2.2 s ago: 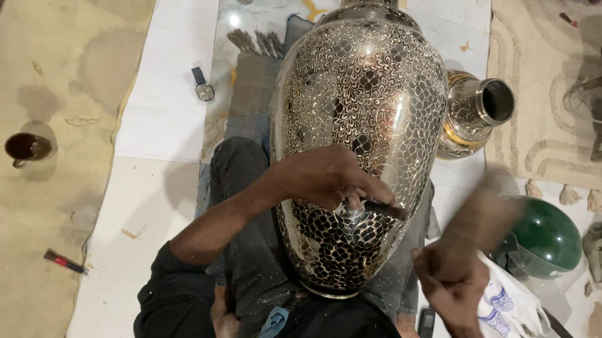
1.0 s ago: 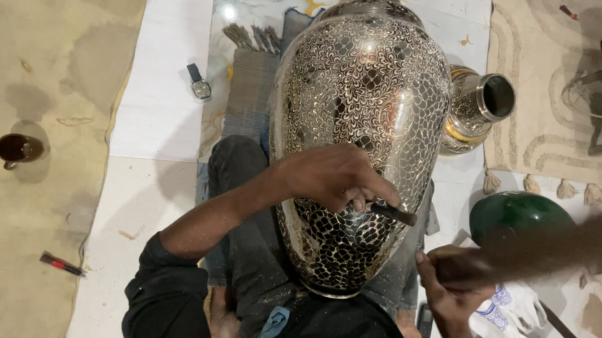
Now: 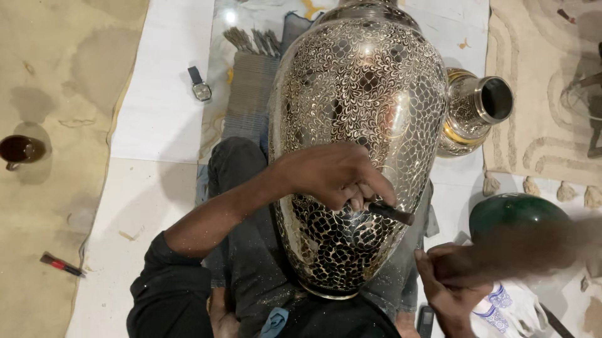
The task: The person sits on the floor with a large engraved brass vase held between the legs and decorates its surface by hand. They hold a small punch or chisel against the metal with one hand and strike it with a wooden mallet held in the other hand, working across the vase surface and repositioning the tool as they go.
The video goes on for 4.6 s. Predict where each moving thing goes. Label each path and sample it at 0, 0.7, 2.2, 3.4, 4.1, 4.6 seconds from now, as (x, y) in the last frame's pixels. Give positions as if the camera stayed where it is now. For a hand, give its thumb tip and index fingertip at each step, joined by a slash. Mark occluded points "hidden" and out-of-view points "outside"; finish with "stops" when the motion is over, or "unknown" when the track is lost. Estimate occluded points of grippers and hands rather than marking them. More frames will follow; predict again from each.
small dark metal chisel: (388, 212) (380, 208) (385, 214) (364, 175) (372, 199) (386, 196)
wooden stick mallet: (513, 255) (427, 226) (429, 222) (418, 195) (450, 189) (422, 202)
left hand: (357, 201)/(387, 209) (363, 195)/(401, 204) (366, 201)/(395, 210) (342, 185)/(373, 157) (327, 193)/(376, 191) (339, 206)/(394, 191)
right hand: (424, 252)/(435, 250) (421, 264)/(434, 264) (417, 257)/(430, 253) (384, 259)/(398, 240) (424, 253)/(437, 243) (432, 246)/(442, 235)

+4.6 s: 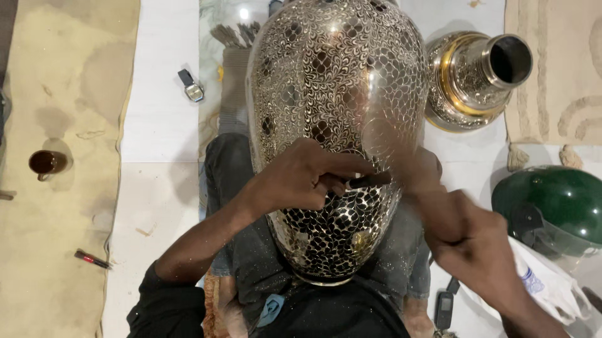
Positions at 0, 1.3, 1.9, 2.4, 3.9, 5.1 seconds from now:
small dark metal chisel: (368, 180) (381, 186) (378, 188) (383, 191) (384, 194) (385, 198)
wooden stick mallet: (419, 183) (497, 175) (428, 182) (505, 184) (438, 213) (500, 214)
left hand: (322, 193)/(375, 174) (350, 196)/(390, 179) (352, 183)/(391, 181) (357, 188)/(394, 188) (339, 187)/(385, 190) (346, 186)/(387, 191)
right hand: (432, 229)/(441, 216) (431, 230)/(446, 223) (428, 234)/(441, 231) (426, 239)/(437, 227) (413, 230)/(423, 223) (411, 235)/(421, 234)

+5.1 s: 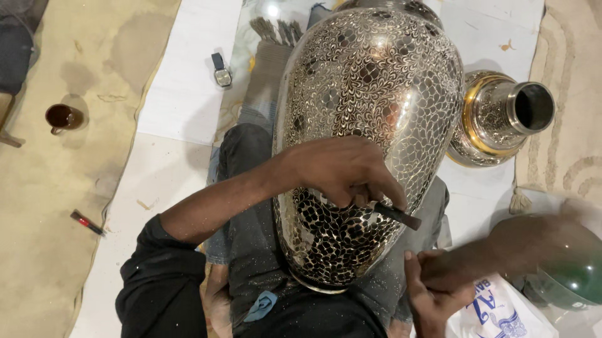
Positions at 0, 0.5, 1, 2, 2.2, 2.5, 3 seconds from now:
wooden stick mallet: (503, 252) (517, 277) (444, 214) (463, 234) (452, 219) (460, 234) (445, 228)
right hand: (411, 256)/(422, 258) (408, 264)/(415, 277) (409, 263)/(417, 262) (409, 256)/(417, 260) (405, 254)/(414, 258) (402, 257)/(411, 257) (403, 258)/(417, 253)

